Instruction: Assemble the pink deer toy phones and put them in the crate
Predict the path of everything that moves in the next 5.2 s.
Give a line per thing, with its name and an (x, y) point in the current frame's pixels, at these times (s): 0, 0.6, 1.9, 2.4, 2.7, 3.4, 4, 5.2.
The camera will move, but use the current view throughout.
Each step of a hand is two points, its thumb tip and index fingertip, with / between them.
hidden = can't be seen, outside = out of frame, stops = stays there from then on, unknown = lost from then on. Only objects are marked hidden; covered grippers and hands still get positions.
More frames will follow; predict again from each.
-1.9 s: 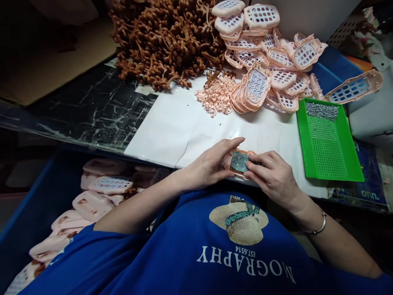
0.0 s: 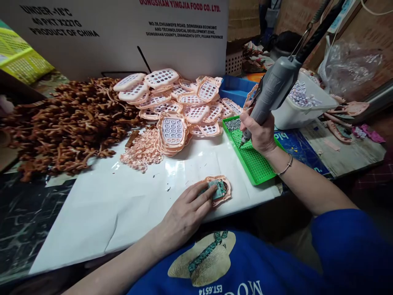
pink toy phone body with circuit board: (217, 191) (218, 190) (218, 190) (218, 190) (218, 190) (219, 190) (212, 192) (204, 199)
gray electric screwdriver: (272, 92) (278, 99) (242, 135) (289, 84) (272, 122) (241, 149) (304, 78) (217, 173)
left hand: (203, 204)/(213, 203) (207, 206)/(214, 206) (208, 206)/(214, 206) (207, 207)/(212, 206) (209, 207)/(212, 206) (208, 206)/(215, 205) (203, 207)/(212, 196) (205, 205)/(183, 172)
right hand: (240, 113)/(246, 114) (228, 126)/(231, 114) (210, 165)/(219, 153) (249, 109)/(259, 102) (239, 136)/(245, 122) (213, 166)/(223, 158) (252, 107)/(263, 100) (197, 153)/(216, 128)

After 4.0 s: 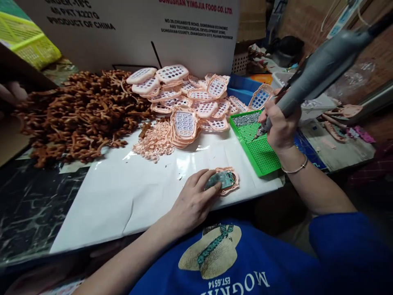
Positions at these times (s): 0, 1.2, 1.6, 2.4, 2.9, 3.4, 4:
pink toy phone body with circuit board: (222, 181) (214, 186) (210, 188) (208, 188) stops
gray electric screwdriver: (313, 78) (247, 149) (231, 168) (227, 175) (227, 174) (228, 173) (223, 175)
left hand: (213, 194)/(222, 185) (216, 192)/(198, 159) (216, 192)/(198, 160) (218, 194)/(199, 162) (211, 196)/(201, 163) (208, 198)/(206, 167) (209, 196)/(208, 167)
right hand: (266, 102)/(274, 97) (232, 131)/(244, 113) (200, 184)/(207, 161) (200, 190)/(209, 169) (200, 188)/(213, 172) (196, 189)/(209, 181) (190, 193)/(198, 189)

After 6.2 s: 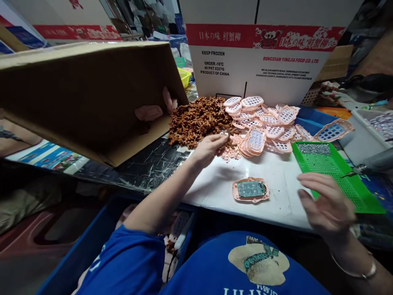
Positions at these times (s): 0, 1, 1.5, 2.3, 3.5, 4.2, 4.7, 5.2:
pink toy phone body with circuit board: (251, 190) (259, 188) (260, 188) (261, 188) (266, 156) (254, 132) (255, 133) (269, 173)
brown antler piece: (223, 136) (273, 180) (271, 182) (273, 191) (262, 139) hidden hidden (258, 156)
pink keypad front shell: (256, 140) (256, 140) (256, 140) (256, 140) (256, 140) (254, 140) (253, 140) (262, 175)
left hand: (230, 137)/(228, 145) (265, 199)/(264, 180) (263, 199)/(264, 183) (261, 200)/(263, 185) unknown
right hand: (292, 191)/(294, 184) (274, 191)/(278, 187) (269, 191)/(273, 188) (268, 181)/(266, 180) (256, 167)/(267, 142) (249, 136)/(264, 121) (251, 139)/(263, 122) (266, 192)/(268, 157)

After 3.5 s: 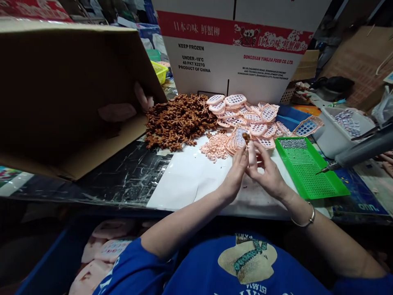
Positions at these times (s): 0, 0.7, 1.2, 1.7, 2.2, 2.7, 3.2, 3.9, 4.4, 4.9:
pink toy phone body with circuit board: (252, 154) (239, 131) (240, 131) (256, 171) (259, 182) (261, 194) (264, 189) (265, 186) (265, 187) (250, 181)
gray electric screwdriver: (365, 151) (365, 151) (365, 151) (365, 151) (365, 151) (365, 151) (365, 151) (365, 151) (365, 151) (378, 119)
brown antler piece: (247, 138) hidden hidden (245, 155) (248, 169) (256, 185) (257, 181) (267, 177) (268, 181) (249, 158)
pink keypad front shell: (240, 137) (239, 138) (239, 138) (249, 173) hidden hidden hidden hidden hidden hidden
right hand: (243, 166)/(253, 140) (234, 135)/(247, 119) (237, 138)/(247, 120) (254, 189)/(254, 155) (259, 198)/(260, 167) (267, 195)/(265, 187) (269, 189)/(267, 182) (267, 191)/(266, 184) (267, 189)/(266, 182) (383, 130)/(372, 124)

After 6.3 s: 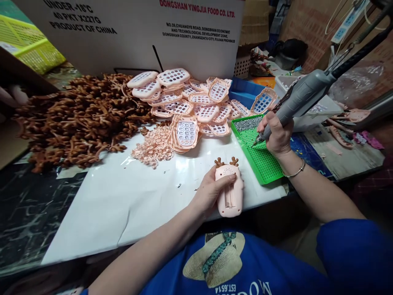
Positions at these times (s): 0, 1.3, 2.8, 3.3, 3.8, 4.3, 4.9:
pink toy phone body with circuit board: (229, 191) (231, 194) (233, 191) (232, 191) (231, 206) (231, 194) (216, 172)
gray electric screwdriver: (298, 98) (310, 125) (302, 127) (284, 125) (347, 93) (300, 100) (323, 91)
brown antler piece: (227, 162) (229, 165) (231, 163) (227, 164) (235, 175) (237, 164) (208, 149)
left hand: (239, 175)/(231, 169) (241, 177)/(233, 169) (239, 180)/(234, 172) (238, 180)/(234, 174) (242, 197)/(240, 189) (240, 203)/(245, 191) (220, 168)/(223, 163)
right hand: (267, 113)/(269, 111) (247, 156)/(248, 149) (268, 136)/(265, 119) (230, 158)/(237, 147) (277, 123)/(277, 113) (272, 110)/(276, 110) (283, 107)/(284, 105)

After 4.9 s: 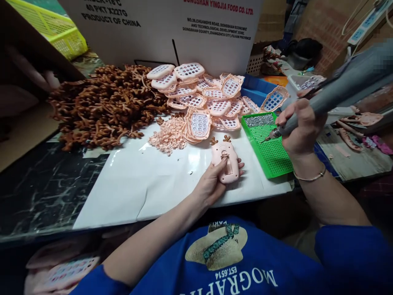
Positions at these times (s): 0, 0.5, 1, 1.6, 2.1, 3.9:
pink toy phone body with circuit board: (225, 162) (225, 163) (228, 163) (230, 162) (230, 163) (204, 175)
gray electric screwdriver: (338, 88) (320, 131) (308, 120) (319, 94) (333, 86) hidden
brown antler piece: (220, 140) (219, 141) (225, 142) (227, 140) (226, 141) (220, 155)
left hand: (230, 159)/(232, 155) (231, 158)/(232, 155) (234, 159)/(234, 154) (236, 158)/(238, 155) (234, 157)/(238, 155) (197, 167)/(208, 170)
right hand: (298, 102)/(298, 100) (263, 157)/(263, 137) (263, 155)/(258, 138) (287, 104)/(290, 103) (298, 98)/(299, 98) (213, 194)/(204, 178)

